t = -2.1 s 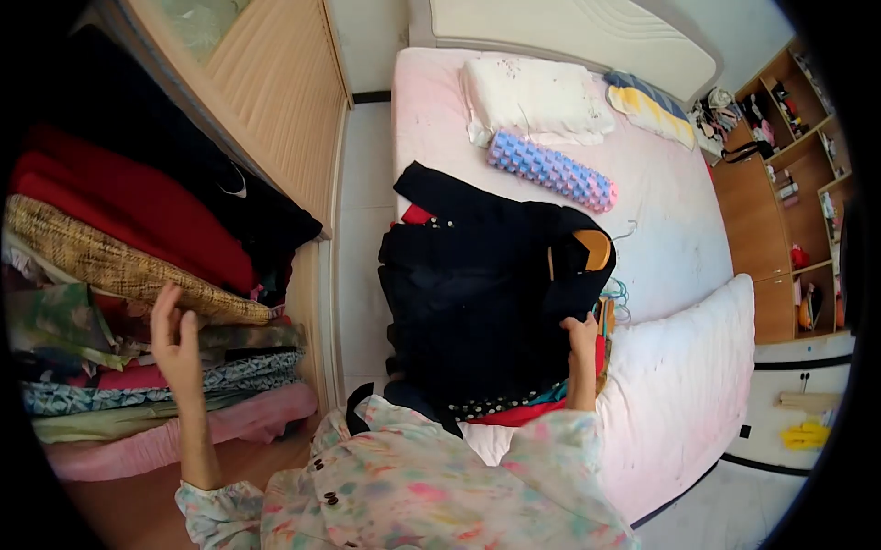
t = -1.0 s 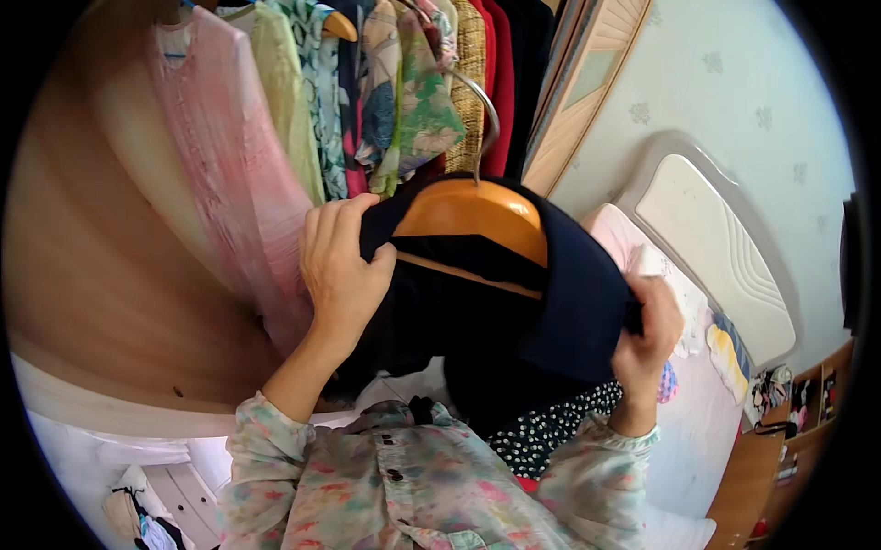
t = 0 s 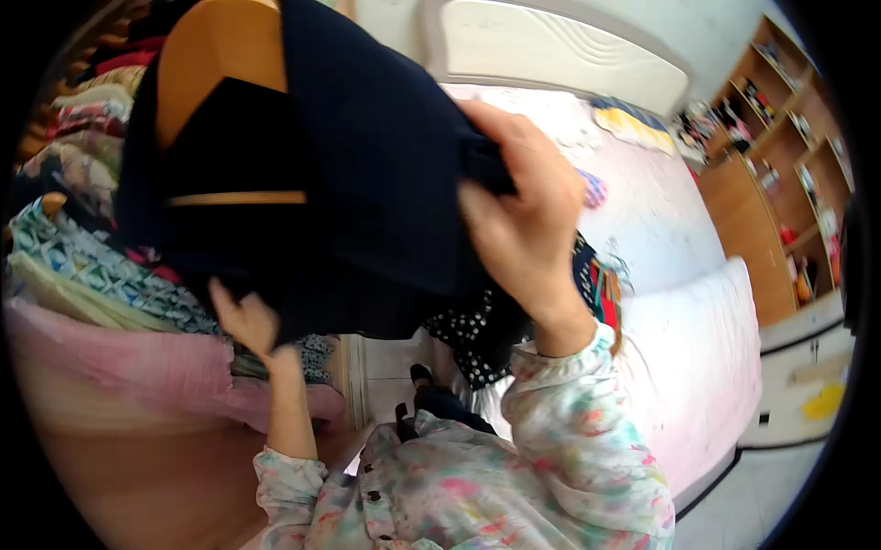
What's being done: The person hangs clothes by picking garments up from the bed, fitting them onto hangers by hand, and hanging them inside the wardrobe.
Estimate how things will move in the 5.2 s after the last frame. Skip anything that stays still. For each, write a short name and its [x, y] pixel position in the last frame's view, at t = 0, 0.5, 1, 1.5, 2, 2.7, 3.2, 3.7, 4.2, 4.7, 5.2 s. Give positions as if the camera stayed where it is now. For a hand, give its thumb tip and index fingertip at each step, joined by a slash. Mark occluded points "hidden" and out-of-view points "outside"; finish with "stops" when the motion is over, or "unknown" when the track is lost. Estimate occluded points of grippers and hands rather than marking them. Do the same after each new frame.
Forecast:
navy jacket on wooden hanger: [324, 192] [516, 354] [555, 437] [551, 437] [574, 431] [558, 436] [560, 431] [564, 424] [573, 428] [585, 443] [576, 434]
left hand: [243, 291]/[217, 269] [376, 341]/[344, 282] [524, 463]/[534, 448] [512, 466]/[511, 458] [548, 469]/[551, 461] [479, 500]/[476, 495] [511, 430]/[509, 421] [538, 449]/[542, 445] [550, 453]/[554, 441] [569, 435]/[579, 435] [546, 439]/[550, 441]
right hand: [457, 169]/[466, 116] [610, 435]/[635, 405] [579, 513]/[590, 512] [537, 491]/[537, 492] [588, 474]/[592, 469] [565, 485]/[571, 481] [571, 463]/[572, 459] [573, 429]/[573, 439] [561, 443]/[564, 443] [545, 454]/[558, 437] [546, 449]/[541, 451]

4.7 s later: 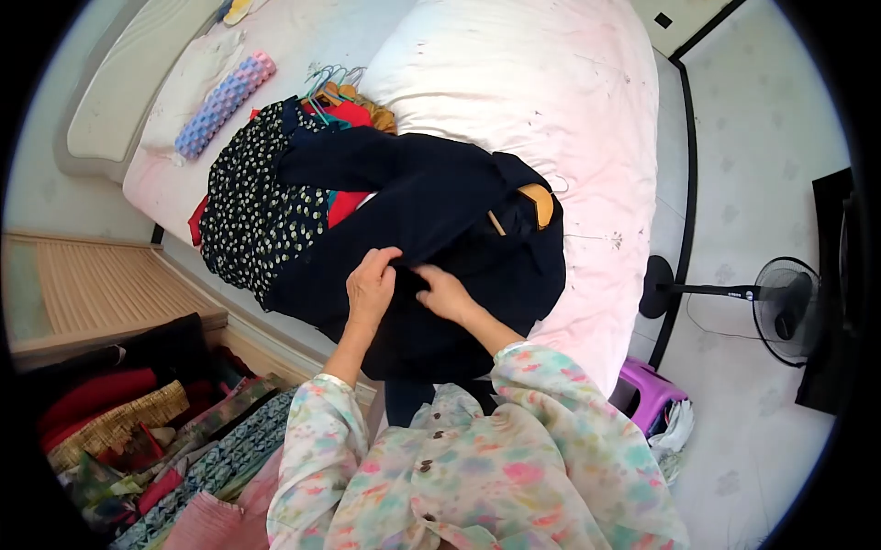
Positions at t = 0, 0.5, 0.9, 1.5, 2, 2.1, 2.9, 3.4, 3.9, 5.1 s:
navy jacket on wooden hanger: [434, 241] [432, 236] [442, 237] [454, 243] [449, 243] [445, 244] [444, 239] [443, 240] [447, 242] [440, 240]
left hand: [388, 265]/[398, 253] [400, 281]/[409, 276] [412, 292]/[417, 283] [428, 309]/[419, 291] [424, 299]/[417, 283] [424, 298]/[416, 284] [425, 290]/[417, 281] [423, 292]/[414, 297] [404, 283]/[401, 279] [427, 303]/[421, 290]
right hand: [420, 292]/[410, 264] [426, 280]/[428, 285] [432, 280]/[431, 274] [433, 289]/[438, 275] [434, 292]/[432, 282] [434, 292]/[432, 284] [432, 288]/[435, 282] [431, 289]/[430, 278] [521, 255]/[528, 239] [535, 262]/[543, 260]

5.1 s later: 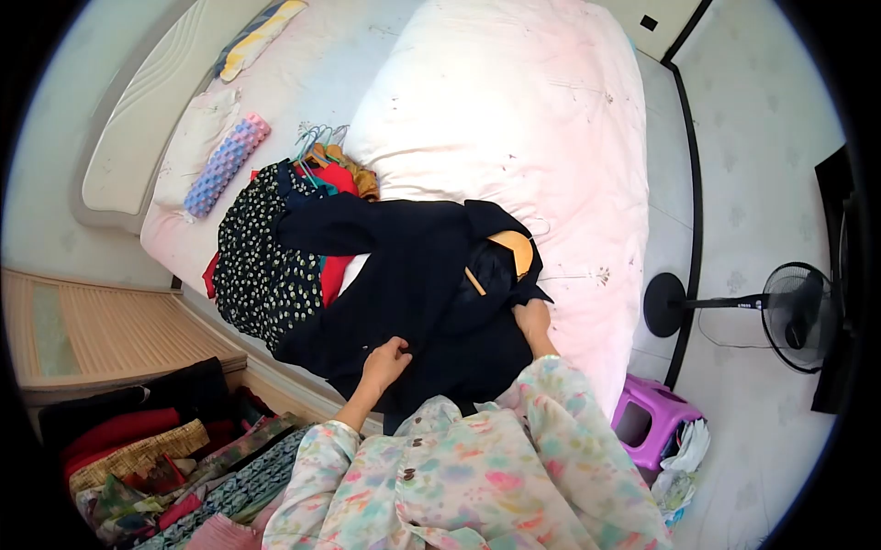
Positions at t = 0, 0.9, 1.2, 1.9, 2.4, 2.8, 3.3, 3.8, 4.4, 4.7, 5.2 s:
navy jacket on wooden hanger: [420, 296] [270, 460] [202, 465] hidden hidden hidden outside outside outside outside outside
left hand: [408, 356]/[403, 344] [190, 410]/[173, 405] [142, 465]/[129, 468] [135, 542]/outside [162, 548]/outside unknown
right hand: [516, 308]/[526, 304] [386, 352]/[375, 323] [223, 418]/[181, 361] [198, 530]/[174, 503] [104, 500]/[117, 497] [113, 519]/[129, 531] unknown

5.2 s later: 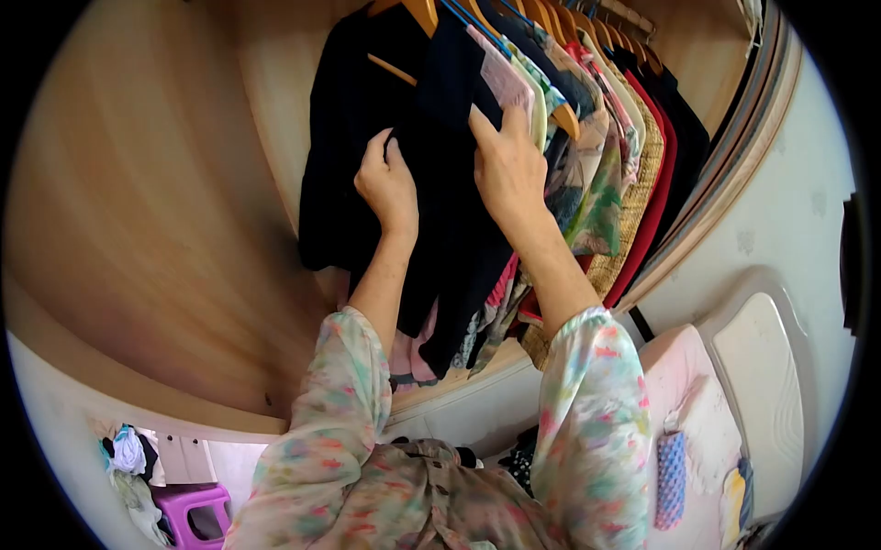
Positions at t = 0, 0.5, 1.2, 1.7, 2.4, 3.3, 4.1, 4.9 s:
navy jacket on wooden hanger: [406, 179] [397, 153] [447, 205] [412, 196] stops
navy polka-dot skirt: [518, 465] [518, 465] [518, 465] [652, 535] [686, 519] [527, 514] [465, 487] [413, 487]
green plastic hanger: hidden hidden outside outside [652, 537] [533, 482] [418, 507] [373, 418]
left hand: [392, 141]/[388, 130] [406, 178]/[369, 170] [468, 304]/[460, 288] [518, 394]/[528, 376] [500, 416]/[510, 406] [555, 443]/[572, 428] [428, 444]/[437, 438] [347, 370]/[358, 347]
right hand: [490, 144]/[472, 109] [499, 215]/[493, 182] outside outside [616, 545]/[621, 543] outside [457, 533]/[457, 526] [450, 499]/[445, 467]

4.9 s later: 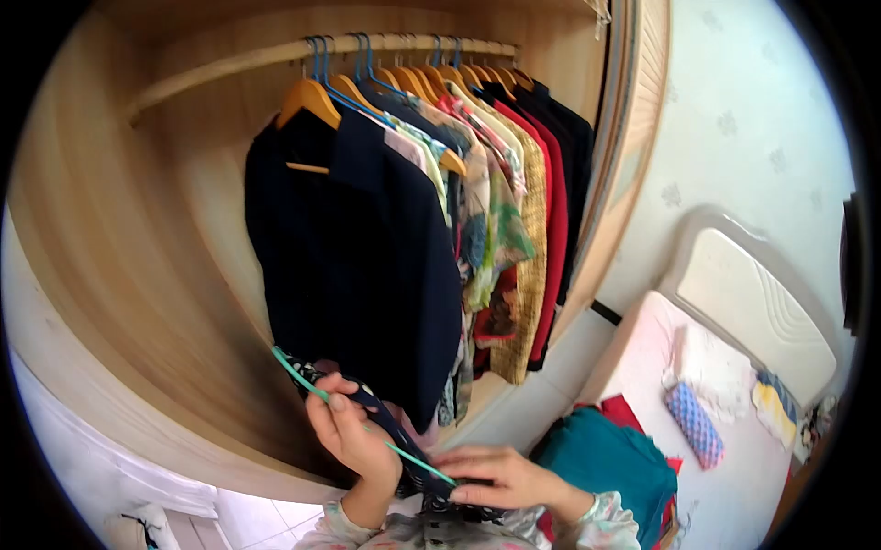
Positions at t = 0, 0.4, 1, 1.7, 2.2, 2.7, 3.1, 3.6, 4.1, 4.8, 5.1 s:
navy jacket on wooden hanger: [355, 261] [352, 231] [342, 225] [538, 347] [587, 318] [587, 319] [597, 306] [586, 260] [515, 197] [489, 270] [489, 270]
navy polka-dot skirt: [406, 461] [413, 362] [353, 333] [380, 233] [395, 241] [512, 182] stops
green plastic hanger: [361, 423] [347, 283] [276, 263] [316, 90] [305, 112] [385, 99] stops
bunch of light blouses on hangers: [471, 213] [471, 213] [471, 213] [471, 213] [471, 213] [445, 195] [422, 211] [382, 224] [389, 225] [433, 235] [391, 300]
left hand: [332, 395]/[335, 377] [294, 248]/[299, 236] [230, 218]/[236, 210] [296, 46]/[298, 52] [285, 79]/[282, 88] [507, 132]/[502, 117] [505, 146]/[487, 125] [475, 164]/[450, 139] [479, 155]/[462, 137] [360, 403]/[354, 404] [348, 430]/[343, 430]
right hand: [457, 488]/[440, 462] [425, 201]/[427, 163] [368, 150]/[360, 132] [641, 272]/[651, 260] [700, 275]/[711, 267] [710, 275]/[719, 267] [724, 271]/[730, 259] [717, 221]/[723, 200] [551, 77]/[553, 70] [447, 291]/[439, 281] [452, 335]/[443, 323]

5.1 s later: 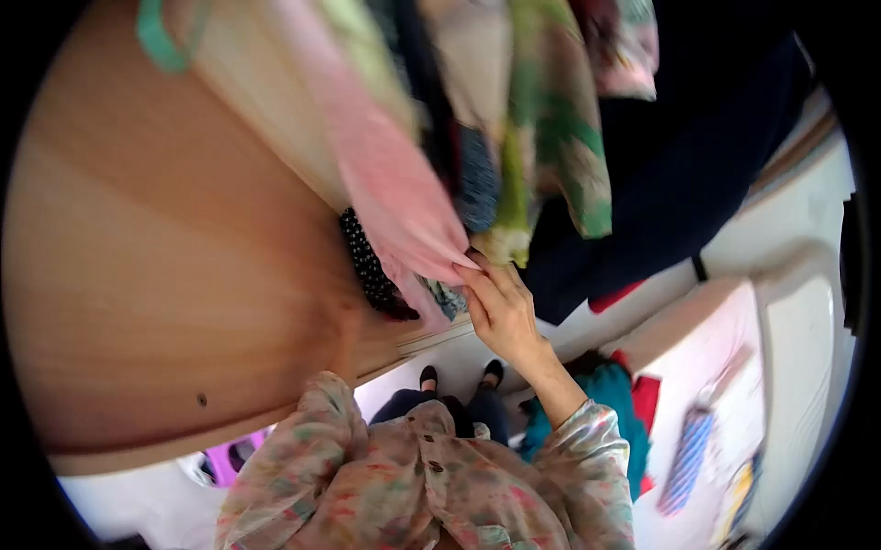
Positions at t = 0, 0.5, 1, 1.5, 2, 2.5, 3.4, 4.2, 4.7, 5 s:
navy polka-dot skirt: [369, 264] [401, 309] [428, 346] [450, 375] [509, 385] [502, 397] [498, 382] [425, 486] [415, 449] [423, 434]
bunch of light blouses on hangers: [454, 151] [398, 141] stops
left hand: [353, 301]/[348, 299] [390, 329]/[387, 327] [407, 311]/[403, 311] [471, 429]/[466, 425] [488, 380]/[491, 389] [500, 363]/[515, 357] [489, 418]/[504, 393] [383, 508]/[377, 495] [332, 485]/[327, 473] [270, 435]/[272, 431]
right hand: [474, 289]/[465, 267] [428, 419]/[450, 408] [427, 419]/[444, 408] [478, 396]/[475, 393] [521, 416]/[514, 411] [559, 424]/[545, 414] [525, 443]/[572, 420] [382, 544]/[372, 535] [517, 500]/[511, 485] [564, 510]/[556, 494]

